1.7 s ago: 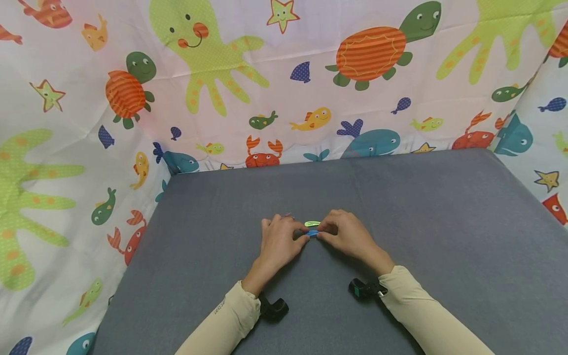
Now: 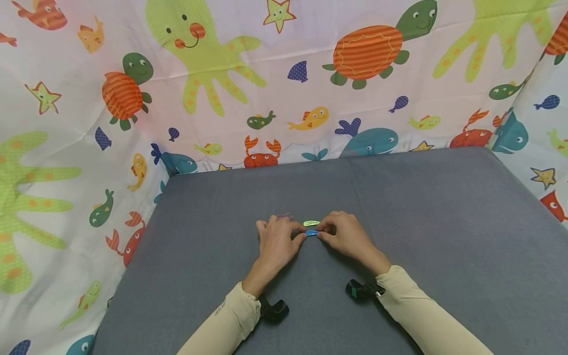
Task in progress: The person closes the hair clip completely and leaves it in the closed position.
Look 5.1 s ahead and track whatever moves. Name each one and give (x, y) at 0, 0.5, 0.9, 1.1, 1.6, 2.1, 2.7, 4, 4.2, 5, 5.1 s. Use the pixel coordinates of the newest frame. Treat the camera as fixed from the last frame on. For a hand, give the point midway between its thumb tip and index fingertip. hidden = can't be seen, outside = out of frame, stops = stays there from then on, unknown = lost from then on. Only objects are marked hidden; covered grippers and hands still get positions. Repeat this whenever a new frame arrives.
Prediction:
left hand: (310, 231) (309, 232) (305, 226) (300, 222) (291, 221) (286, 230) (284, 248) (281, 254) (281, 253) (283, 247) (284, 244)
right hand: (318, 232) (318, 233) (319, 229) (319, 228) (317, 227) (302, 242) (295, 249) (294, 251) (293, 251) (294, 247) (295, 245)

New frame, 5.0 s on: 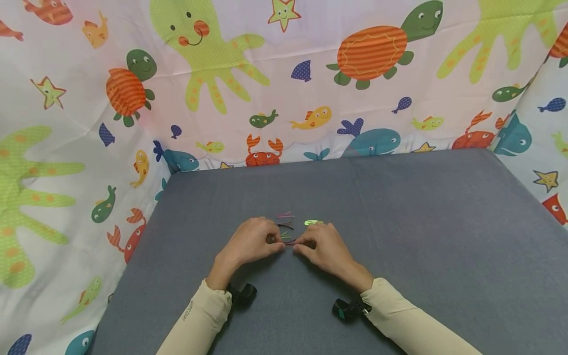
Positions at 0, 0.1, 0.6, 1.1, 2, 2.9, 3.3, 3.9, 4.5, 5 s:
red snap hair clip: (289, 243) (290, 241) (297, 229) (303, 223) (307, 225) (308, 228) (309, 229) (308, 224) (308, 223) (312, 220)
left hand: (284, 245) (286, 243) (295, 233) (301, 227) (306, 228) (309, 230) (309, 231) (309, 225) stops
right hand: (296, 246) (297, 244) (304, 231) (309, 219) (312, 226) (314, 229) (314, 229) (315, 224) stops

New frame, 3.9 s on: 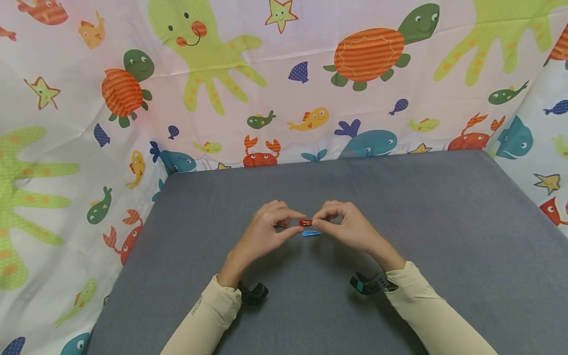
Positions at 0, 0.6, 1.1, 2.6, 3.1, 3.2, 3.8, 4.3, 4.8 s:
red snap hair clip: (305, 223) (306, 222) (308, 220) (308, 233) (308, 236) (308, 237) (309, 242) stops
left hand: (307, 225) (307, 225) (307, 224) (307, 233) (308, 238) stops
right hand: (313, 224) (314, 223) (315, 220) (317, 234) (318, 237) (317, 238) (318, 242) stops

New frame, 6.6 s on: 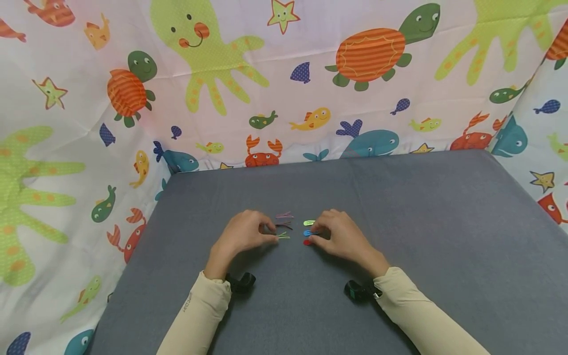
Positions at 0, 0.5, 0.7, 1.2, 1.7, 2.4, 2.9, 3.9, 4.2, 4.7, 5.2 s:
lime green snap hair clip: (283, 236) (283, 236) (283, 235) (281, 236) (283, 236) (298, 230) (304, 228) (307, 230) stops
left hand: (280, 236) (278, 239) (278, 239) (278, 240) (279, 239) (295, 233) (302, 233) (306, 233) stops
right hand: (312, 237) (300, 237) (295, 238) (290, 239) (292, 237) (307, 233) (307, 230) (312, 231) stops

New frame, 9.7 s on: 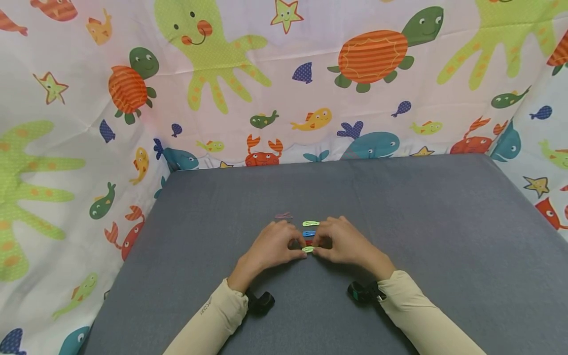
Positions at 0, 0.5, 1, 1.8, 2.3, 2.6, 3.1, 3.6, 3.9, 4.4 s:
left hand: (308, 252) (308, 253) (308, 253) (296, 238) (284, 225) stops
right hand: (315, 250) (317, 253) (317, 253) (317, 250) (315, 245) (314, 243) (307, 235) (293, 230) stops

